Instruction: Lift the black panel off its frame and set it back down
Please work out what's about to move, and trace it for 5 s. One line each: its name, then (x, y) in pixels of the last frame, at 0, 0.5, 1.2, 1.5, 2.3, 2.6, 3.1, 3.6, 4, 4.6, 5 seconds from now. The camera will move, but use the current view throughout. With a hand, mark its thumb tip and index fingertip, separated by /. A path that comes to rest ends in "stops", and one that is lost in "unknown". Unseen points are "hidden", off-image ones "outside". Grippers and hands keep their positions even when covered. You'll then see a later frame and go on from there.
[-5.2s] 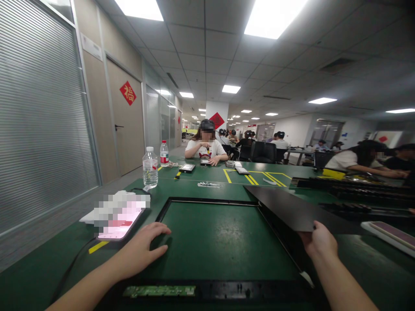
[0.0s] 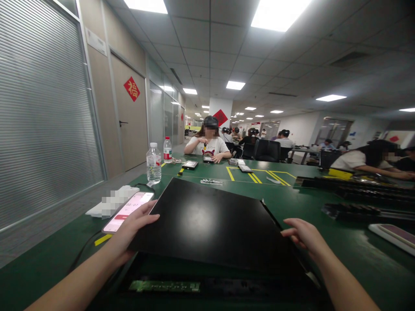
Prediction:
flat black panel: (213, 225) (214, 226) (215, 228) (215, 228) (216, 230) (216, 229) (217, 231) (217, 234) stops
left hand: (160, 213)/(164, 199) (165, 216)/(166, 203) (167, 219)/(170, 205) (168, 221)/(169, 207) (168, 223)/(170, 209) (168, 222)/(168, 208) (164, 222)/(165, 211) (165, 227)/(164, 219) (164, 229)/(166, 217) (162, 232)/(163, 215) (156, 229)/(158, 213)
right hand: (285, 222)/(284, 222) (287, 221)/(285, 223) (285, 224)/(283, 227) (285, 226)/(283, 230) (283, 228)/(281, 230) (283, 227)/(281, 230) (282, 226)/(281, 229) (282, 225)/(280, 229) (281, 226)/(280, 229) (282, 225)/(280, 228) (288, 225)/(285, 227)

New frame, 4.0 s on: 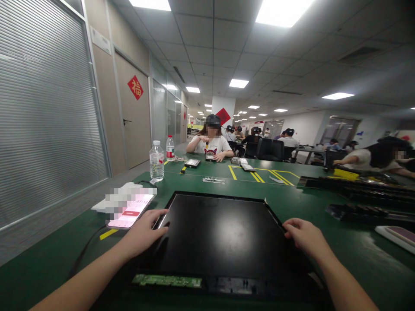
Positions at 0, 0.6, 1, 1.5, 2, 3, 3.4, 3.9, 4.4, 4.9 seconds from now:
black frame with green circuit board: (219, 284) (219, 284) (219, 284) (217, 285) (219, 277) (219, 275) (219, 277) (218, 284) stops
left hand: (168, 226)/(169, 214) (166, 228)/(166, 211) (160, 225)/(162, 209) (154, 225)/(159, 221) (158, 215)/(162, 209) (160, 212)/(160, 201) (165, 212)/(162, 199) (164, 221)/(169, 212) (166, 214)/(169, 214) (169, 212)/(172, 205)
right hand: (286, 225)/(284, 229) (287, 225)/(284, 228) (292, 224)/(289, 226) (290, 235)/(286, 231) stops

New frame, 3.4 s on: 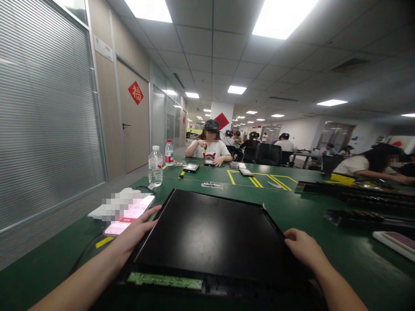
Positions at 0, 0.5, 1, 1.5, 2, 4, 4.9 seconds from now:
flat black panel: (216, 235) (216, 237) (217, 236) (218, 234) (215, 227) (305, 211) (311, 218)
black frame with green circuit board: (217, 287) (216, 294) stops
left hand: (164, 220)/(161, 207) (163, 229)/(168, 220) (165, 222)/(168, 222) (168, 220)/(171, 212) (165, 215)/(169, 203) (166, 227)/(169, 221) (168, 234)/(173, 227)
right hand: (288, 240)/(284, 237) (287, 240)/(284, 238) (288, 240)/(284, 238) (287, 239)/(283, 234) (282, 226)/(279, 232) (322, 225)/(321, 221) (320, 230)/(335, 236)

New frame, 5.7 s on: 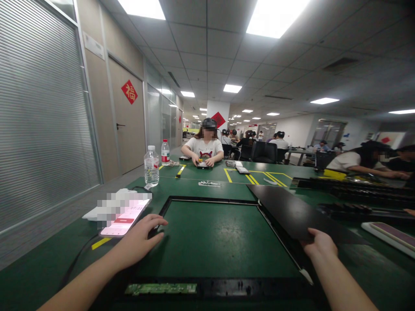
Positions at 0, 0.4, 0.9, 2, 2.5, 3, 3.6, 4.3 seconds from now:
flat black panel: (296, 213) (296, 212) (295, 214) hidden (215, 217) (202, 217) (206, 223) (210, 226)
left hand: (164, 232)/(169, 225) (164, 233)/(169, 225) (164, 233)/(169, 226) (157, 208)/(158, 205) (147, 207)/(153, 196) (148, 206)/(150, 195) (156, 217)/(159, 201) (161, 222)/(162, 207)

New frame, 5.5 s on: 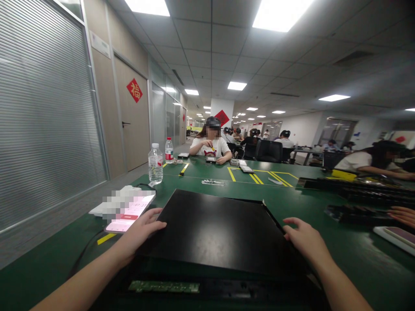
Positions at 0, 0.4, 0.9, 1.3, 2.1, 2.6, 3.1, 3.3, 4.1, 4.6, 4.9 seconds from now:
left hand: (169, 220)/(167, 210) (169, 224)/(166, 212) (168, 225)/(167, 212) (169, 225)/(166, 212) (168, 226)/(166, 212) (168, 220)/(169, 212) (166, 222)/(168, 212) (165, 220)/(167, 213) (164, 220)/(167, 213) (164, 216)/(166, 209) (163, 225)/(163, 218)

